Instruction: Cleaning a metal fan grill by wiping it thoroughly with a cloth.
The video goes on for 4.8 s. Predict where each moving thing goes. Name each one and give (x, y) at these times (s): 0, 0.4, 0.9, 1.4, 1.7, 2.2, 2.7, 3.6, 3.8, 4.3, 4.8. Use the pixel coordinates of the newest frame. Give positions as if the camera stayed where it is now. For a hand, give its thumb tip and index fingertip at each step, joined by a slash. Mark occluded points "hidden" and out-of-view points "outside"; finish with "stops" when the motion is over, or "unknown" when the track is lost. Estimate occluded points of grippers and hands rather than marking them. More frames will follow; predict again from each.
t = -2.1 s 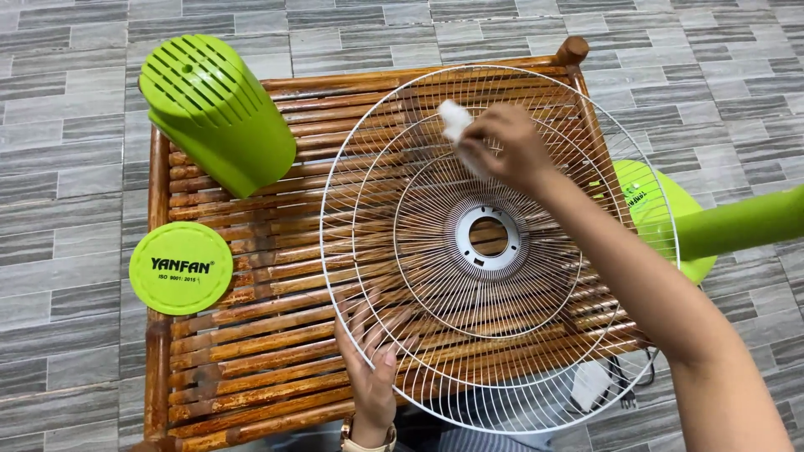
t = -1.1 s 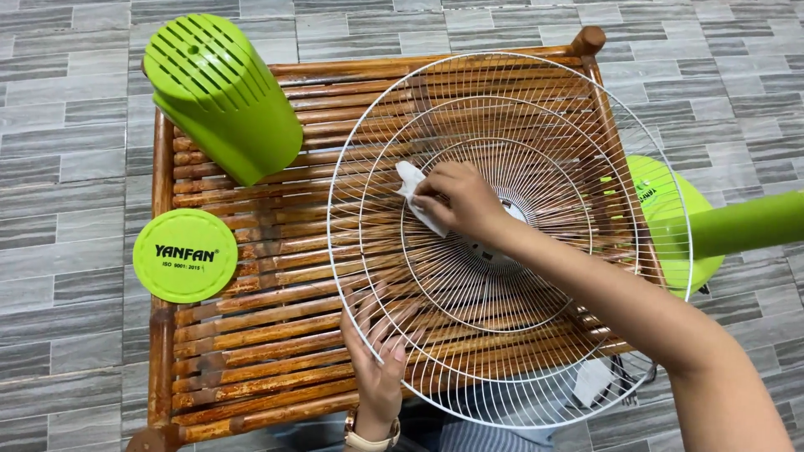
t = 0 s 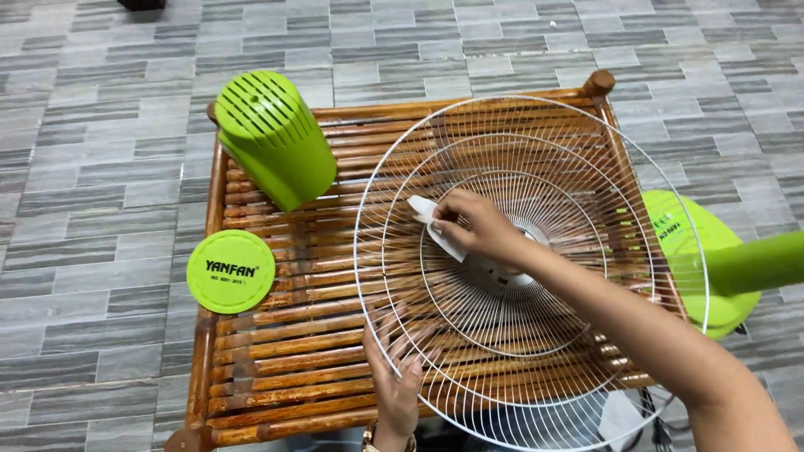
white wiping cloth: (431, 221) (421, 224) (424, 223) (413, 227) (412, 235) (415, 254) (420, 247) (421, 270) (437, 247) (417, 276) (422, 287)
right hand: (439, 223)/(437, 220) (421, 236)/(428, 225) (432, 229)/(435, 220) (422, 234)/(423, 224) (420, 244)/(423, 229) (426, 270)/(429, 258) (433, 256)/(434, 247) (431, 280)/(436, 272) (453, 255)/(450, 247) (432, 288)/(430, 273) (436, 304)/(435, 285)

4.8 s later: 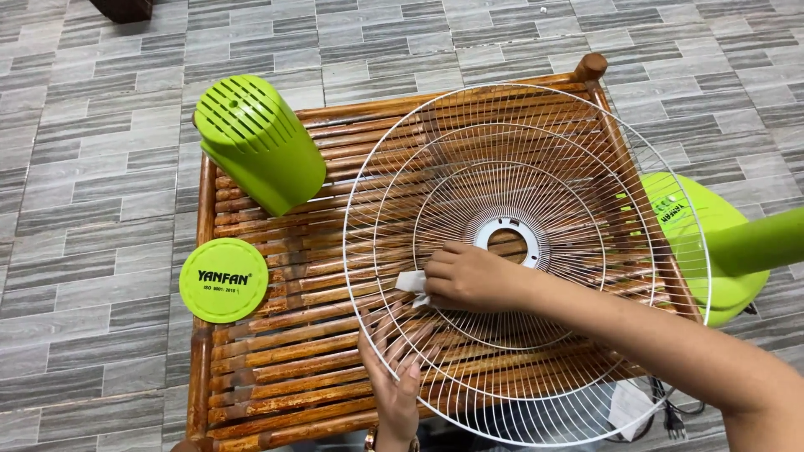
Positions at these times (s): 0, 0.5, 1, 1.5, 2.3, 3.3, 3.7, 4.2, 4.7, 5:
white wire fan grill: (506, 249) (505, 245) (504, 242) (501, 241) (500, 243) (508, 250) (505, 252) (502, 254) (496, 259) (495, 260)
white wiping cloth: (415, 286) (421, 292) (424, 277) (422, 299) (467, 329) (418, 238) (404, 233) (404, 241) (407, 243) (411, 238)
right hand: (430, 303)/(428, 284) (438, 305)/(434, 289) (442, 290)/(441, 272) (448, 305)/(440, 294) (492, 336)/(477, 325) (423, 245)/(423, 237) (415, 246)/(417, 231) (414, 259)/(417, 247) (419, 261)/(419, 248) (424, 252)/(423, 240)

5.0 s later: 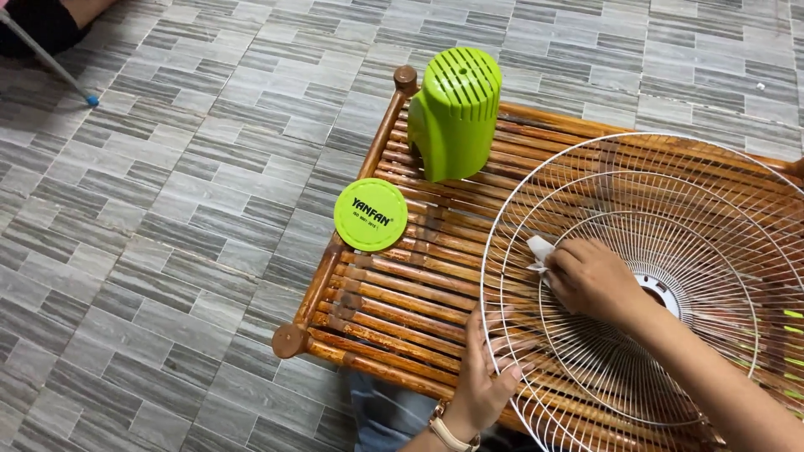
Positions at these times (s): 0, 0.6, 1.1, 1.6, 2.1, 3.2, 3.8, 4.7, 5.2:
white wire fan grill: (646, 306) (640, 305) (643, 298) (643, 290) (639, 291) (644, 292) (644, 298) (639, 291) (639, 291)
white wiping cloth: (540, 252) (536, 258) (554, 251) (544, 254) (530, 261) (586, 203) (579, 197) (622, 221) (649, 200)
left hand: (517, 366)/(487, 297) (517, 365)/(482, 299) (516, 362)/(480, 297) (519, 362)/(480, 296) (512, 366)/(476, 299) (510, 362)/(470, 298) (499, 372)/(458, 306) (603, 295)/(639, 280) (558, 298)/(585, 260)
right hand: (549, 271)/(552, 259) (545, 276)/(548, 265) (563, 267)/(564, 255) (555, 274)/(558, 263) (539, 276)/(543, 266) (594, 219)/(596, 203) (600, 208)/(600, 203) (634, 230)/(645, 228) (653, 212)/(667, 212)

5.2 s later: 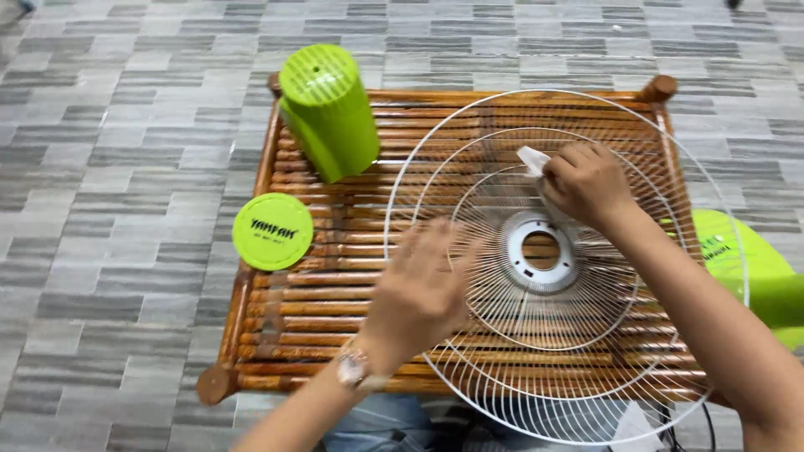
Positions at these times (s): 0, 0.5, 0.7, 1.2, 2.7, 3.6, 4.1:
white wiping cloth: (535, 163) (501, 149) (497, 158) (484, 156) (461, 201) (458, 216) (445, 231)
left hand: (469, 278)/(481, 238) (435, 364)/(387, 314) (439, 368)/(390, 316) (441, 369)/(394, 319) (443, 374)/(396, 324) (446, 372)/(400, 323) (450, 374)/(404, 327)
right hand: (540, 173)/(552, 171) (509, 159)/(517, 150) (513, 161)/(511, 152) (492, 163)/(494, 155) (467, 207)/(469, 198) (467, 221)/(466, 211) (458, 242)/(456, 229)

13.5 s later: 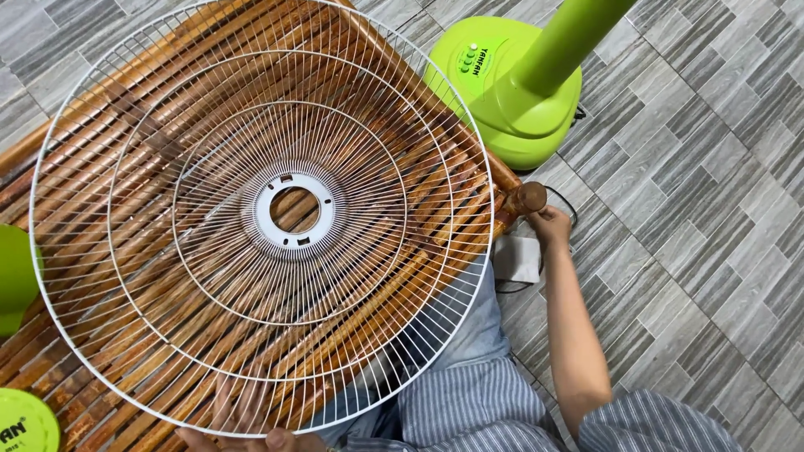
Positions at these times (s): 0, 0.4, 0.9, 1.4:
white wire fan grill: hidden hidden (285, 215) (305, 209)
white wiping cloth: hidden hidden (592, 181) (451, 138)
right hand: (525, 209)/(530, 211) (528, 215)/(531, 215) (628, 185)/(634, 188) (482, 156)/(488, 142)

